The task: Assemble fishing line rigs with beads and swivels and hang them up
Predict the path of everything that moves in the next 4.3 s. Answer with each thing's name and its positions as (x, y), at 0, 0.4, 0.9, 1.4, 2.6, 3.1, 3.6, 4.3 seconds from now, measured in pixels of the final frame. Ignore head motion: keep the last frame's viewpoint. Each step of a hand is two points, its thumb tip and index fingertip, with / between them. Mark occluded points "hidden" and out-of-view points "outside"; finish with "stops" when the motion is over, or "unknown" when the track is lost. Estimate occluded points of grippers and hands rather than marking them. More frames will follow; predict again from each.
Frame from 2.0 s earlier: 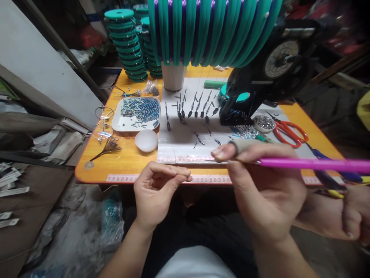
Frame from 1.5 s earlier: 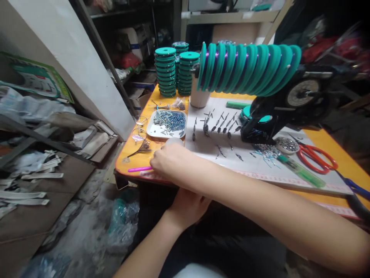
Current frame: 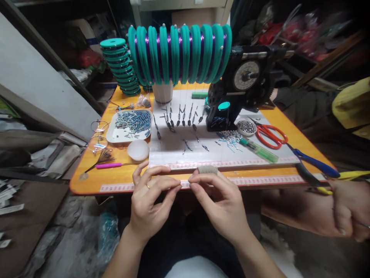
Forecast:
row of teal spools with purple line: (179, 54) (179, 54) (179, 54) (167, 52) (177, 52) stops
fishing line rig with sinker and blue sleeve: (184, 183) (190, 184) (187, 186) (202, 199) (199, 194) (198, 194) (194, 197) (195, 200)
small metal swivel: hidden hidden hidden hidden (253, 121) (259, 113) (204, 195) (200, 199)
left hand: (175, 184)/(178, 188) (183, 187)/(189, 186) (183, 187)/(188, 185) (191, 197)/(199, 196) (187, 195)/(193, 195) (187, 197)/(193, 199) (185, 202)/(192, 204) (188, 204)/(194, 206)
right hand: (193, 185)/(190, 184) (191, 187)/(190, 187) outside (163, 15)/(174, 30) (249, 124)/(243, 124) (259, 120)/(259, 122) (208, 198)/(210, 192) (202, 205)/(207, 191)

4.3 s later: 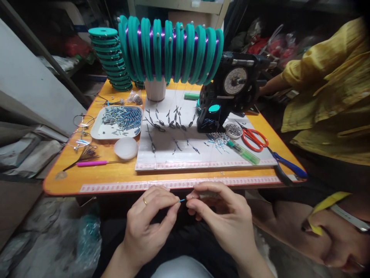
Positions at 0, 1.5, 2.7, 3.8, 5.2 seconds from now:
fishing line rig with sinker and blue sleeve: (182, 200) (186, 208) (178, 165) stops
small metal swivel: (187, 198) (187, 209) hidden hidden hidden
left hand: (174, 204)/(181, 206) (181, 207)/(186, 209) (170, 168)/(175, 167) stops
right hand: (188, 205)/(194, 191) (181, 227)/(188, 199) (209, 176)/(204, 165) (214, 179)/(212, 163) (213, 180)/(214, 163)

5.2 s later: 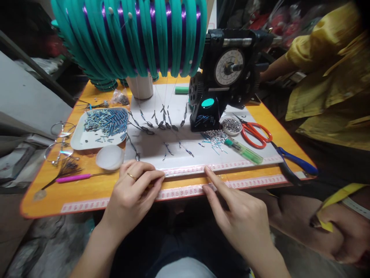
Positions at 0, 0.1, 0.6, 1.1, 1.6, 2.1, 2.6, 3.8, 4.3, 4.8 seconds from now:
fishing line rig with sinker and blue sleeve: (168, 174) (168, 174) (162, 203) (154, 213) (149, 207) (144, 208) (143, 212) (158, 208) (162, 220) (166, 207)
thin purple thread: hidden hidden hidden hidden hidden hidden hidden hidden (208, 135) (197, 128)
left hand: (159, 175)/(165, 176) (159, 176)/(164, 177) (154, 201)/(157, 203) (154, 212)/(155, 208) (148, 213)/(140, 208) (143, 220)/(137, 217) (141, 222)/(134, 212) (154, 218)/(156, 223) (161, 226)/(163, 235) (167, 212)/(163, 222)
right hand: (209, 187)/(209, 168) (209, 190)/(209, 168) (175, 207)/(169, 198) (164, 219)/(157, 222) (158, 216)/(153, 217) (154, 212)/(142, 209) (153, 216)/(141, 222) (243, 207)/(242, 201) (201, 240)/(191, 237) (207, 245)/(193, 239)

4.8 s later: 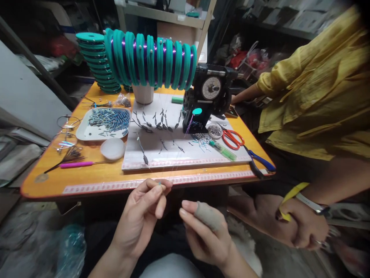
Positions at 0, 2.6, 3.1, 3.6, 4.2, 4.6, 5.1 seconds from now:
fishing line rig with sinker and blue sleeve: (162, 185) hidden hidden (163, 168) (154, 167) stops
thin purple thread: (188, 127) hidden hidden hidden (177, 129) (164, 152) (170, 137)
right hand: (192, 216)/(181, 208) outside outside (209, 184)/(202, 176) (165, 164)/(155, 160) (163, 133)/(150, 114) unknown

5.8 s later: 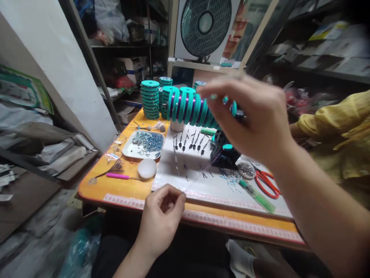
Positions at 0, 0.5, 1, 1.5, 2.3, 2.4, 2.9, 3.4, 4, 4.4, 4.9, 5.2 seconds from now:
fishing line rig with sinker and blue sleeve: (185, 194) (184, 194) (183, 195) (189, 199) (199, 209) (197, 209) (201, 203) (204, 214) (210, 216) (214, 223) (217, 224) (202, 208)
thin purple thread: (209, 165) (211, 163) (213, 160) (218, 160) (219, 171) (220, 171) (220, 173) (220, 175) (221, 180) (223, 184) (225, 185) (226, 166)
left hand: (186, 194)/(183, 205) (182, 199)/(182, 208) (176, 199)/(183, 199) (184, 205)/(187, 210) (191, 214)/(199, 219) (192, 213)/(199, 219) (195, 212)/(202, 218) (207, 218)/(204, 228) (213, 223)/(211, 229) (216, 224)/(213, 238) (207, 225)/(216, 232) (194, 214)/(204, 217)
right hand: (210, 104)/(197, 101) (195, 193)/(185, 188) (189, 193)/(183, 194) (197, 190)/(188, 189) (204, 223)/(200, 223) (205, 219)/(199, 221) (193, 185)/(187, 189) (203, 224)/(200, 222) (225, 228)/(213, 220) (233, 238)/(220, 232) (236, 237)/(224, 232) (212, 203)/(200, 205)

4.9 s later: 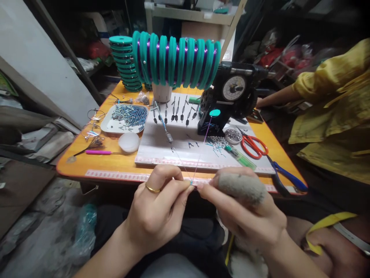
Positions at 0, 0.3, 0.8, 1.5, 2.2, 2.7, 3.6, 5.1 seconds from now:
fishing line rig with sinker and blue sleeve: (191, 182) (176, 170) (174, 173) (184, 179) (180, 167) (183, 176) (182, 175) (180, 176)
thin purple thread: (202, 145) (202, 124) (198, 120) (203, 131) (203, 130) (202, 130) (201, 132) (203, 126)
left hand: (183, 185)/(190, 189) (170, 176)/(178, 178) (170, 174)/(171, 182) (187, 175)/(178, 188) (173, 181)/(182, 186) (183, 175)/(176, 187) (182, 177)/(177, 189) (174, 178)/(179, 184)
right hand: (210, 191)/(197, 188) (186, 163)/(173, 166) (183, 159)/(167, 153) (184, 188)/(185, 188) (172, 150)/(169, 153) (184, 190)/(184, 185) (187, 183)/(184, 186) (182, 168)/(178, 175)

